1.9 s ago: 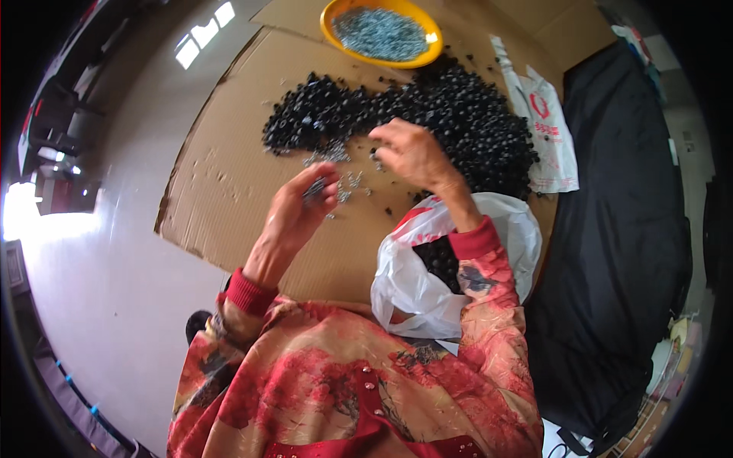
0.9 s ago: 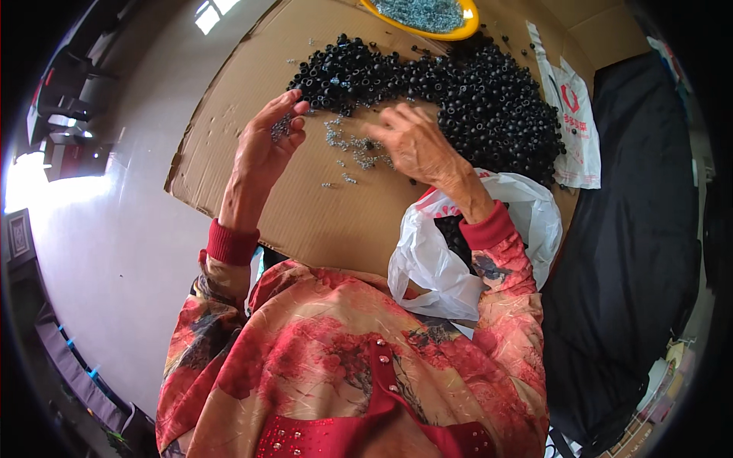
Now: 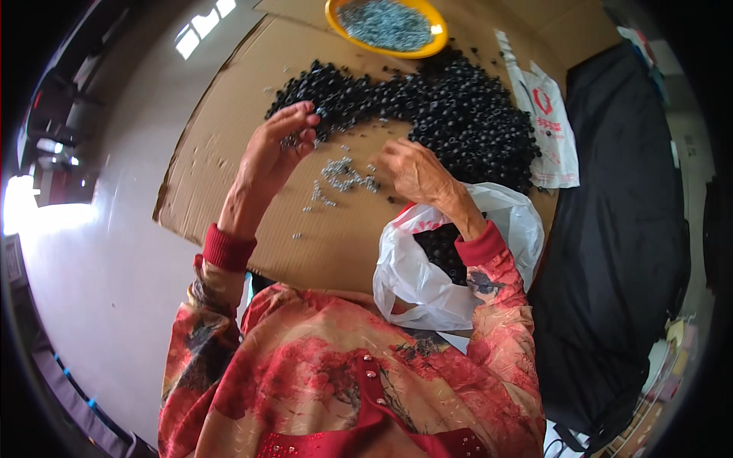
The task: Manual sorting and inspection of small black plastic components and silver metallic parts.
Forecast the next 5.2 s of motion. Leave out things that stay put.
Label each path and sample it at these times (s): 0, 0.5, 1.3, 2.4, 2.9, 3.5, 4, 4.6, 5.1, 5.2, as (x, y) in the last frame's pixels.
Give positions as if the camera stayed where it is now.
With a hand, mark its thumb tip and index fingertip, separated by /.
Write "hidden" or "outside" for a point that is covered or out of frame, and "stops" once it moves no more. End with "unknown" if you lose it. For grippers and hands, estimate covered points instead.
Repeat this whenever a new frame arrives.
handful of small silver metal parts: (291, 140) (334, 139) hidden hidden hidden hidden hidden hidden hidden hidden
left hand: (302, 112)/(311, 105) (352, 116)/(359, 111) (387, 93)/(394, 93) (387, 65)/(390, 57) (319, 152)/(322, 143) (373, 213)/(378, 205) (399, 185)/(409, 165) (380, 214)/(386, 198) (374, 217)/(377, 201) (370, 218)/(373, 202)
right hand: (397, 170)/(376, 156) (402, 138)/(392, 119) (380, 130)/(385, 119) (404, 166)/(404, 152) (414, 158)/(410, 147) (383, 136)/(385, 135) (481, 62)/(481, 57) (427, 123)/(426, 121) (385, 79)/(380, 77) (381, 77)/(380, 80)

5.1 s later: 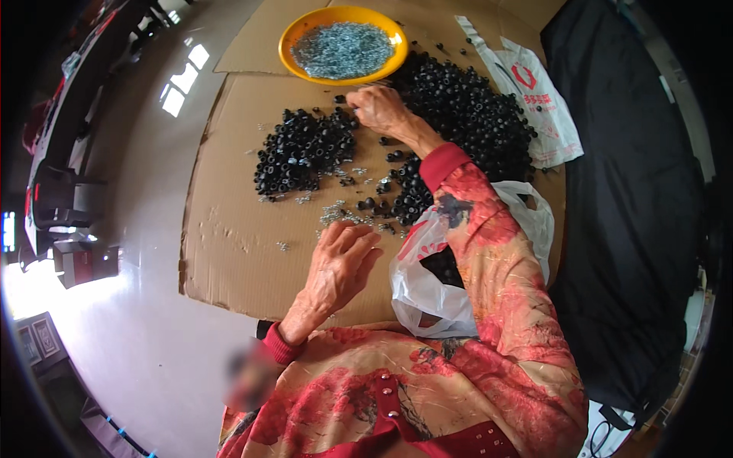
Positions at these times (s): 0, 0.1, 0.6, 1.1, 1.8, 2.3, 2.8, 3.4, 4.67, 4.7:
left hand: (378, 253)/(377, 238) (374, 255)/(373, 240) (382, 261)/(384, 246) (380, 265)/(382, 250) (384, 272)/(389, 258) (386, 288)/(393, 272) (388, 282)/(395, 269) (382, 277)/(392, 268) (351, 222)/(351, 209) (352, 224)/(352, 210)
right hand: (359, 107)/(354, 106) (354, 107)/(354, 110) (414, 51)/(410, 45) (414, 131)/(409, 130) (386, 150)/(386, 150) (405, 156)/(403, 152) (396, 172)/(397, 171) (409, 143)/(408, 140) (371, 118)/(353, 112) (373, 114)/(355, 107)

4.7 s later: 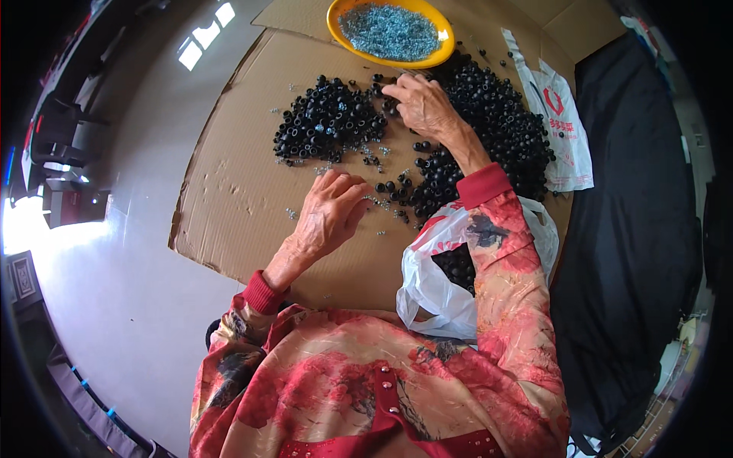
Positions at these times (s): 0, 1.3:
left hand: (366, 204)/(369, 190) (317, 135)/(317, 125)
right hand: (404, 100)/(387, 89) (333, 128)/(334, 123)

